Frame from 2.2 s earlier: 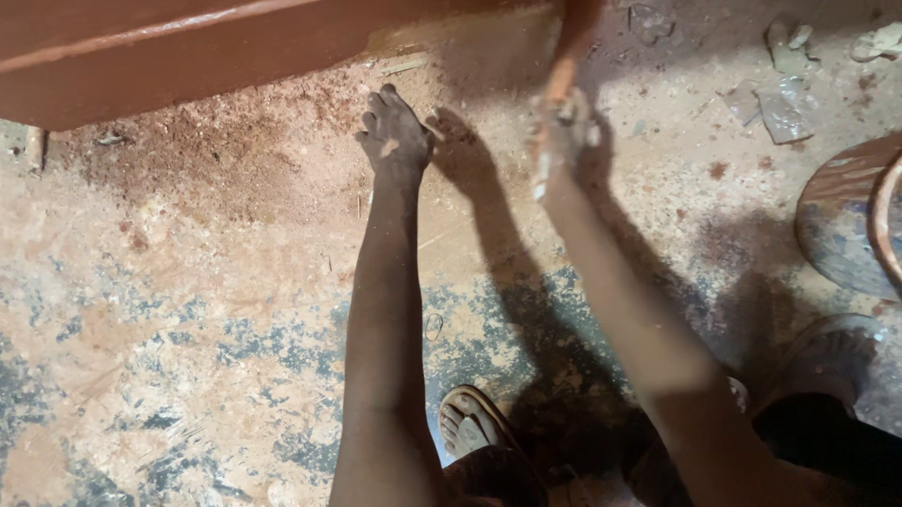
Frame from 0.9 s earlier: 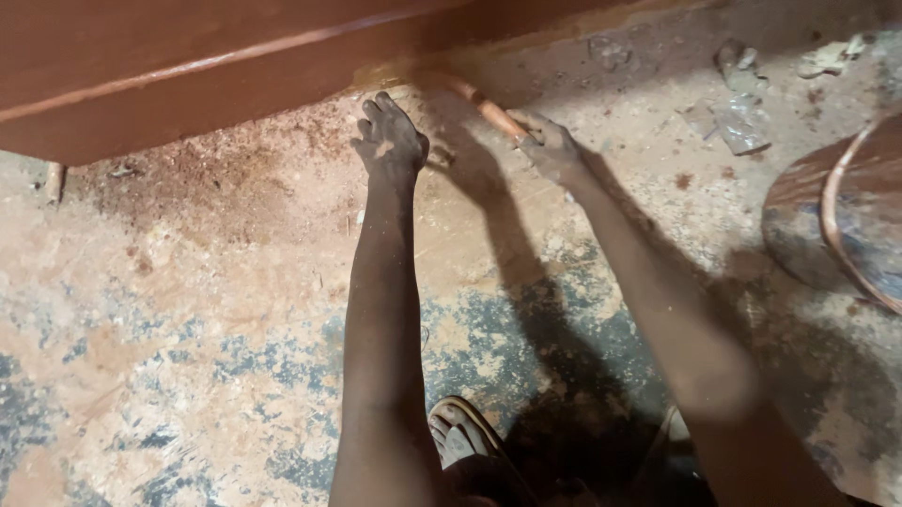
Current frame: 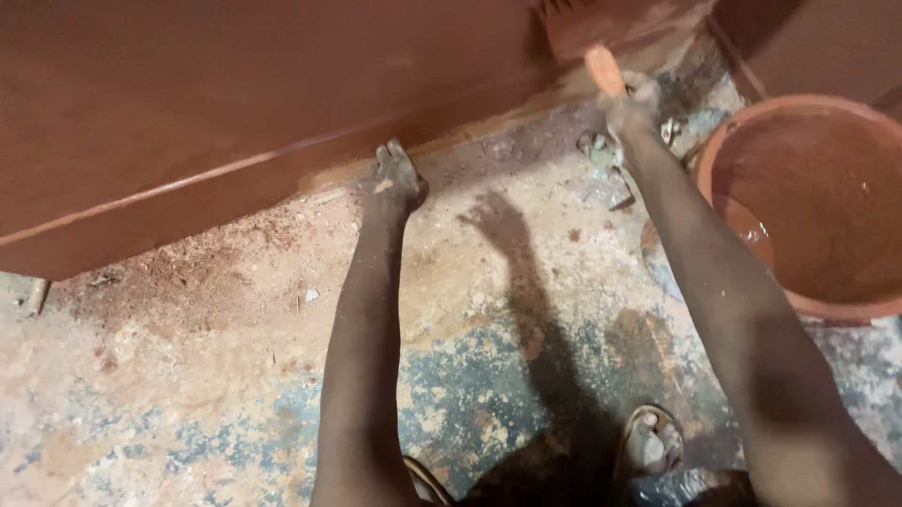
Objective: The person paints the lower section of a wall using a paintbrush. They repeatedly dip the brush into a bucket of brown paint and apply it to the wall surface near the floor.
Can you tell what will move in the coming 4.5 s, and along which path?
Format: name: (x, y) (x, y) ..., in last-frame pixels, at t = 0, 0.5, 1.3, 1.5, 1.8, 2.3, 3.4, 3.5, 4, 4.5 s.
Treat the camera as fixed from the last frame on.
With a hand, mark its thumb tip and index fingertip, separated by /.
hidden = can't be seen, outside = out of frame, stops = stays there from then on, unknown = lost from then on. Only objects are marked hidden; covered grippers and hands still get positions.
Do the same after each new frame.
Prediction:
wide paintbrush with orange handle: (593, 49) outside outside outside outside outside outside outside outside outside
left hand: (407, 181)/(394, 143) (430, 99)/(411, 78) (407, 53)/(384, 23) (406, 53)/(382, 22) (405, 57)/(381, 29) (464, 12)/(469, 20) (486, 26)/(503, 50) outside/(392, 7) (313, 10)/(344, 14) (303, 13)/(332, 19)
right hand: (605, 100)/(623, 79) (580, 55)/(595, 2) (524, 25)/outside outside outside outside (543, 4)/outside outside outside outside

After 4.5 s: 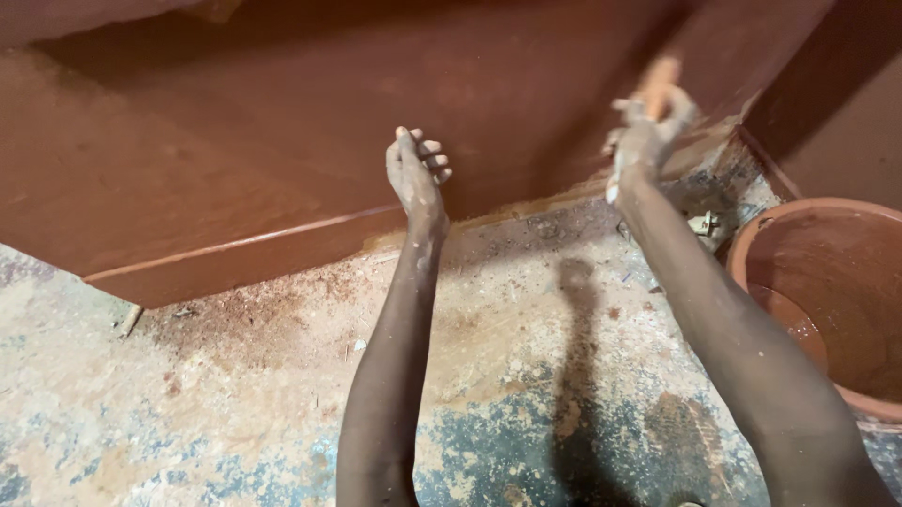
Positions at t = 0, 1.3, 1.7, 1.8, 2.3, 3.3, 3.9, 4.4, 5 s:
wide paintbrush with orange handle: (665, 68) (444, 149) (351, 222) (400, 185) (331, 230) (452, 205) (443, 200) (320, 262) (425, 216)
left hand: (399, 130)/(420, 134) (455, 179)/(468, 196) (382, 221)/(397, 227) (423, 210)/(424, 223) (345, 237)/(378, 247) (432, 223)/(448, 250) (439, 219)/(466, 238) (340, 256)/(364, 263) (435, 255)/(429, 255)
right hand: (639, 95)/(663, 75) (477, 244)/(483, 196) (481, 248)/(488, 215) (484, 248)/(491, 219) (488, 259)/(491, 233) (507, 262)/(512, 240) (509, 271)/(512, 254) (519, 277)/(522, 250) (439, 242)/(451, 266)

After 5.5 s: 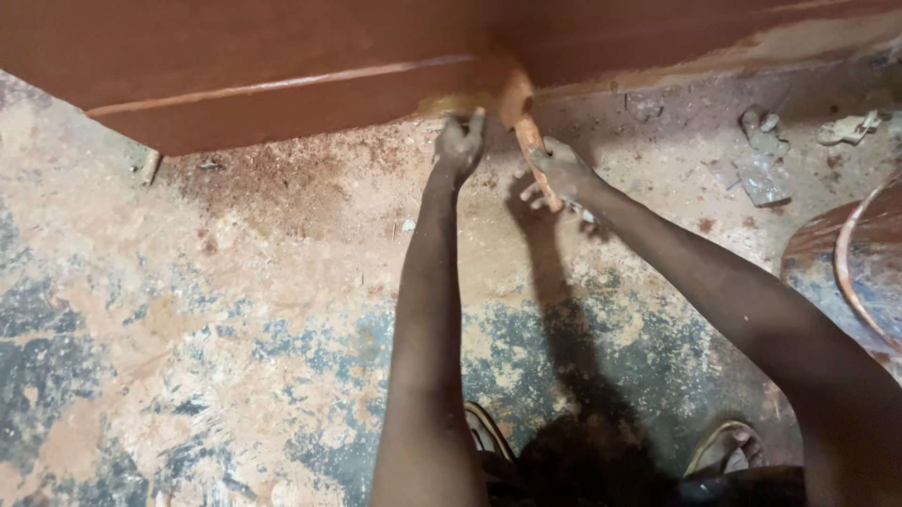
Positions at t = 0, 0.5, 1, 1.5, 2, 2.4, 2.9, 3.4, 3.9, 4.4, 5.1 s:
wide paintbrush with orange handle: (520, 113) (669, 91) (543, 106) (676, 95) (532, 127) (576, 121) (578, 139) (545, 129) (585, 104) outside outside
left hand: (484, 109)/(473, 122) (511, 111)/(475, 110) (465, 116)/(439, 116) (474, 128)/(435, 122) (474, 147)/(441, 135) (460, 147)/(427, 138) (463, 174)/(435, 159) (458, 191)/(447, 183) (481, 185)/(472, 183) (822, 158)/(826, 152) outside
right hand: (528, 148)/(523, 142) (669, 131)/(671, 132) (539, 162)/(550, 135) (654, 131)/(678, 109) (556, 174)/(560, 142) (561, 179)/(581, 165) (523, 179)/(546, 154) (518, 172)/(550, 156) (576, 159)/(595, 140) outside outside

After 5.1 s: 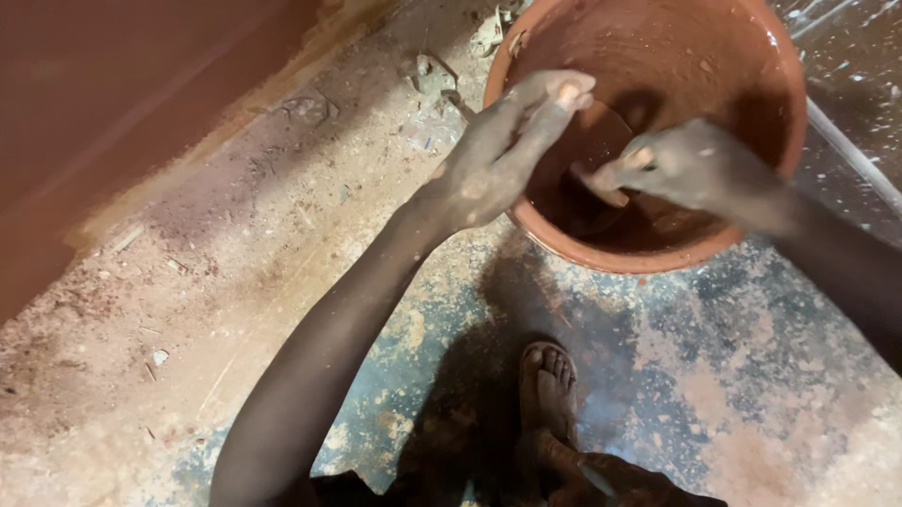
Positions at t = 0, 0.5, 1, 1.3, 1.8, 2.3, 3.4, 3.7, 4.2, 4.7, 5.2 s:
wide paintbrush with orange handle: (603, 183) (561, 164) (508, 140) (471, 122) (266, 163) (187, 197) (126, 240) (114, 246) (97, 280) (71, 286) (107, 245)
left hand: (563, 102)/(581, 85) (504, 80)/(532, 70) (563, 187)/(557, 207) (505, 191)/(497, 152) (291, 214)/(280, 212) (222, 237)/(213, 230) (148, 251)/(147, 251) (159, 258)/(140, 258) (143, 275)/(148, 285) (129, 295)/(129, 284) (129, 301)/(117, 282)

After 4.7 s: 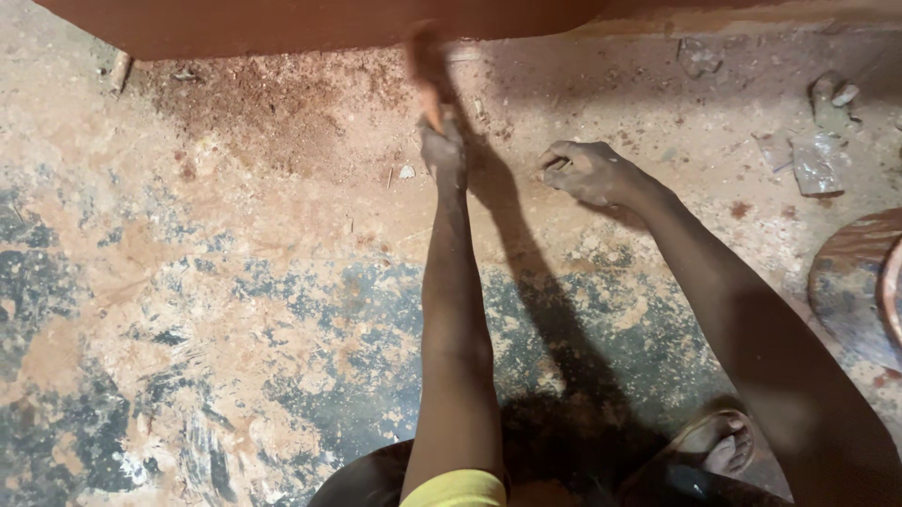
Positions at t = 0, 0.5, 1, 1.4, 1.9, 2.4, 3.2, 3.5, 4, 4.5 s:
wide paintbrush with orange handle: (427, 82) (484, 74) (478, 55) (631, 62) (712, 89) (660, 54) (774, 38) (683, 63) (776, 47) (846, 51)
left hand: (460, 124)/(452, 113) (457, 128)/(453, 105) (482, 123)/(476, 100) (606, 125)/(602, 90) (631, 132)/(605, 97) (553, 130)/(534, 105) (575, 114)/(560, 90) (588, 115)/(576, 90) (640, 110)/(628, 88) (662, 105)/(654, 78)
right hand: (545, 181)/(543, 173) (553, 189)/(553, 182) (561, 188)/(559, 181) (623, 110)/(615, 122) (681, 115)/(678, 111) (681, 98)/(687, 85) (720, 86)/(741, 74) (699, 103)/(713, 78) (739, 96)/(757, 75) (786, 89)/(811, 74)

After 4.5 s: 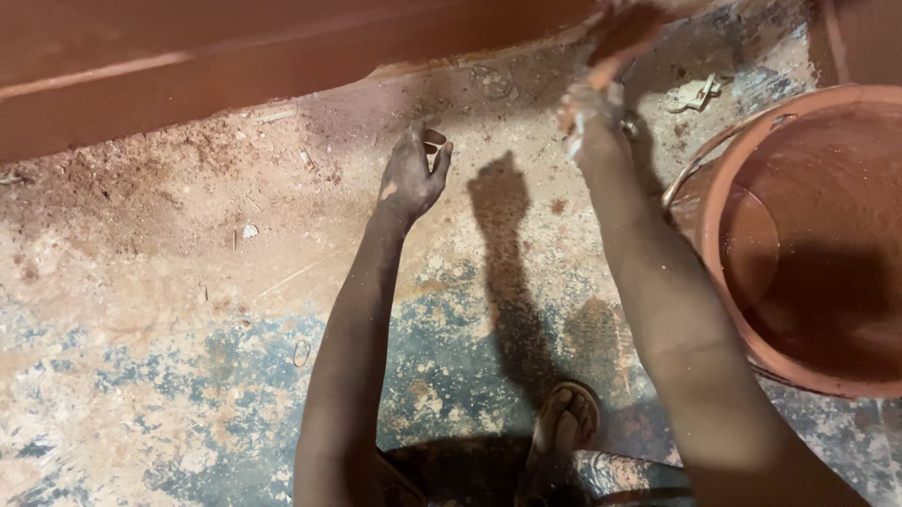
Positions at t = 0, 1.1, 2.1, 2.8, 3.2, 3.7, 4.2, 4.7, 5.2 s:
wide paintbrush with orange handle: (612, 59) (614, 52) (618, 47) (536, 65) (407, 119) (473, 82) (455, 69) (452, 74) (472, 71)
left hand: (447, 148)/(435, 122) (457, 147)/(444, 119) (453, 147)/(440, 122) (403, 135)/(388, 118) (357, 142)/(337, 134) (334, 143)/(320, 134) (324, 134)/(311, 123) (330, 129)/(319, 118) (388, 73)/(379, 55)
right hand: (574, 101)/(593, 83) (582, 94)/(600, 69) (605, 97)/(631, 83) (562, 122)/(566, 82) (446, 180)/(448, 148) (464, 145)/(474, 130) (466, 133)/(473, 118) (473, 144)/(476, 120) (504, 124)/(505, 96)

